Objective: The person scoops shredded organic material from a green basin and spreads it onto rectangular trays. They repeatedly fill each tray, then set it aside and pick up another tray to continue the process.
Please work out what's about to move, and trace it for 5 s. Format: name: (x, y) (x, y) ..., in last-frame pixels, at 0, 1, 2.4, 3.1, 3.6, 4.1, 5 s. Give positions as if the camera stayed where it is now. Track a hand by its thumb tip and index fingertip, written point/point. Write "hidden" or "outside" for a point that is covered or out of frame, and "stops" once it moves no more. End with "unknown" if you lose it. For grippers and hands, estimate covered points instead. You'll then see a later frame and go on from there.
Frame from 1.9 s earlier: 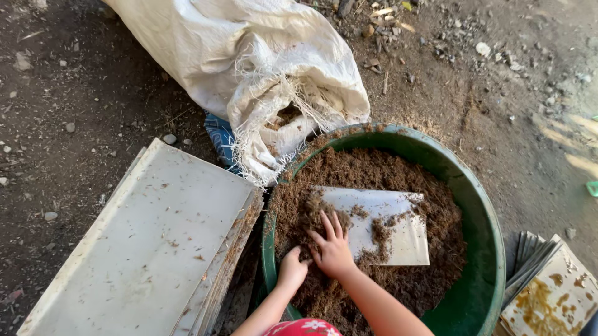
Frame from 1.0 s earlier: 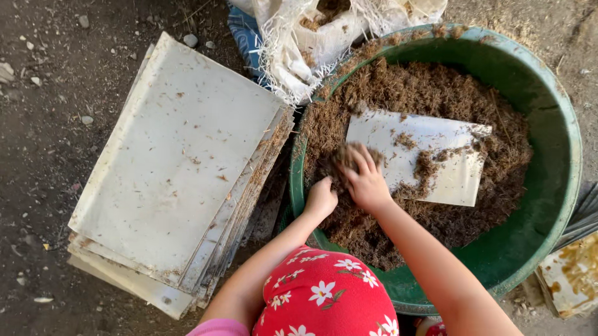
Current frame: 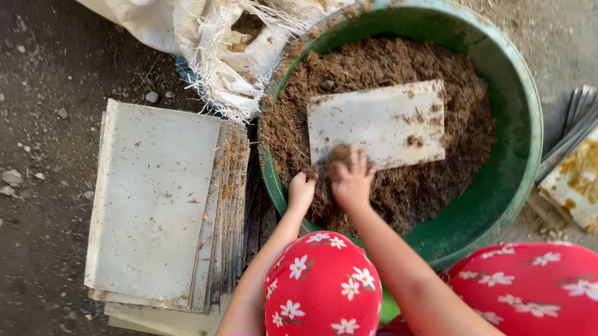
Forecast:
rectangular metal tray: (377, 127) (372, 124) (375, 135) (369, 130) (421, 98) (356, 129) (356, 124)
left hand: (314, 178)/(313, 176) (309, 170)/(307, 169) (300, 190)/(302, 184) (309, 119)/(291, 109) (348, 63)/(357, 44) (288, 147)/(301, 136) (301, 161)/(299, 152)
right hand: (338, 178)/(340, 163) (350, 190)/(356, 175) (314, 164)/(312, 145) (337, 213)/(363, 191) (315, 212)/(345, 181) (312, 216)/(341, 185) (330, 219)/(336, 194)

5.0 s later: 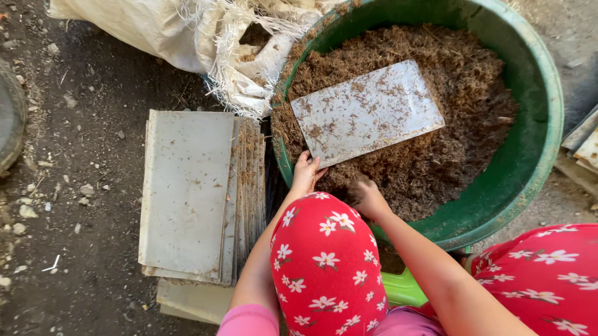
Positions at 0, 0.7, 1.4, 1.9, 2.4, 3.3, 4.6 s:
rectangular metal tray: (367, 113) (375, 131) (380, 134) (384, 135) (385, 128) (383, 131) (391, 139)
left hand: (318, 154)/(316, 147) (326, 179)/(321, 170) (331, 182)/(326, 180) (332, 177)/(328, 171) (331, 171)/(324, 173) (331, 174)/(326, 172) (330, 183)/(328, 181)
right hand: (353, 209)/(357, 185) (378, 146)/(379, 129) (341, 126)/(332, 107) (478, 114)/(490, 102) (376, 201)/(398, 182) (365, 145)/(363, 135) (364, 111)/(359, 108)

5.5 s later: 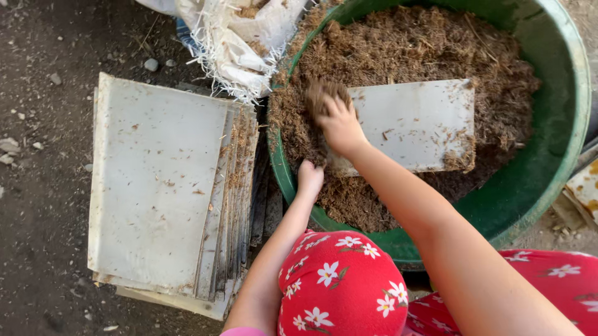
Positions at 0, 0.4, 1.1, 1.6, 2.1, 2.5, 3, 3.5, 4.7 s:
rectangular metal tray: (397, 127) (390, 120) (384, 127) (386, 118) (383, 106) (383, 113) (378, 129) (382, 119) (382, 114)
left hand: (323, 165)/(320, 167) (319, 148)/(310, 151) (316, 166)/(302, 155) (320, 154)/(308, 142) (324, 153)/(310, 143) (321, 165)/(310, 157) (319, 173)/(307, 164) (317, 172)/(306, 162) (308, 119)/(306, 101)
right hand: (331, 128)/(321, 122) (351, 176)/(349, 170) (433, 170)/(452, 163) (337, 210)/(356, 182) (354, 177)/(367, 141) (347, 160)/(358, 136) (409, 83)/(425, 62) (304, 133)/(303, 108) (422, 142)/(428, 141)

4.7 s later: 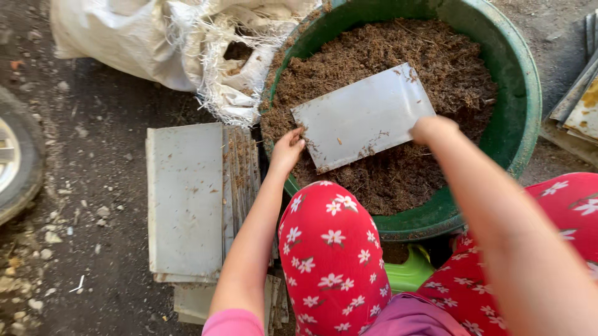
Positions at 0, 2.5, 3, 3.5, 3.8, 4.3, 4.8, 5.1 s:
rectangular metal tray: (364, 118) outside (220, 300) (208, 299) stops
metal tray with brown stains: (585, 107) (585, 107) (585, 107) (585, 107) (585, 107) (585, 107) (585, 107) outside
left hand: (306, 140)/(302, 127) outside (251, 315)/(252, 321) (201, 314)/(186, 324) (197, 209)/(168, 203) (293, 171)/(293, 147) (287, 185)/(288, 155) (291, 182)/(292, 152)

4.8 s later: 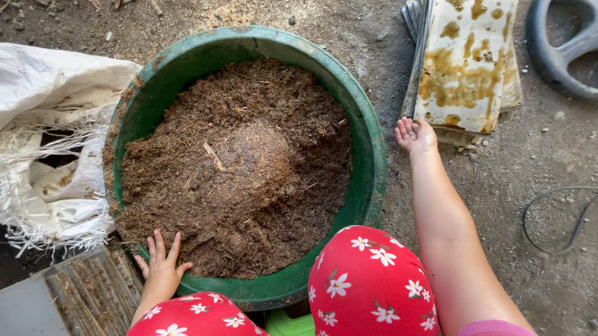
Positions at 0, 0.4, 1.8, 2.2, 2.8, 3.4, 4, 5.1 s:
metal tray with brown stains: (464, 58) (467, 59) hidden (231, 133) (231, 133) (239, 131) (234, 150) (245, 151)
left hand: (191, 265)/(179, 234) (193, 261)/(181, 232) (205, 221)/(175, 205) (216, 232)/(185, 225) (239, 238)/(219, 226) (199, 181)/(198, 178) (211, 206)/(203, 203) (230, 222)/(224, 219)
right hand: (424, 109)/(406, 112) (438, 113)/(416, 116) unknown

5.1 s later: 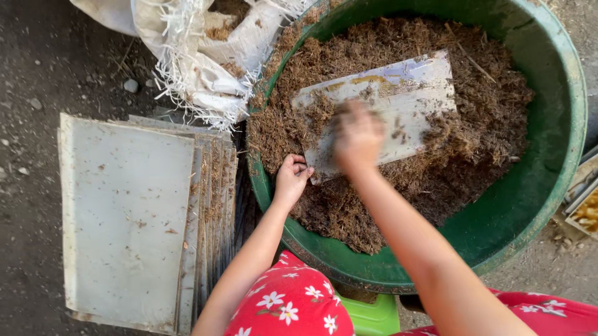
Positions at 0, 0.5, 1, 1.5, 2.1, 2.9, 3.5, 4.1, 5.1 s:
metal tray with brown stains: (376, 114) (372, 119) (377, 115) (377, 114) (383, 110) (387, 110) (391, 108) (393, 111) (388, 118)
left hand: (311, 170)/(305, 163) (312, 170)/(306, 163) (309, 168)/(303, 162) (312, 160)/(297, 150) (320, 149)/(315, 146) (323, 152)/(317, 146) (328, 171)/(328, 165) (327, 176)/(326, 171) (322, 171)/(321, 171)
right hand: (355, 123)/(353, 105) (440, 60)/(441, 63) (313, 138)/(312, 133) (414, 135)/(417, 136) (358, 200)/(391, 191) (352, 205)/(369, 186) (315, 164)/(309, 144) (319, 142)/(309, 137) (354, 110)/(354, 92)

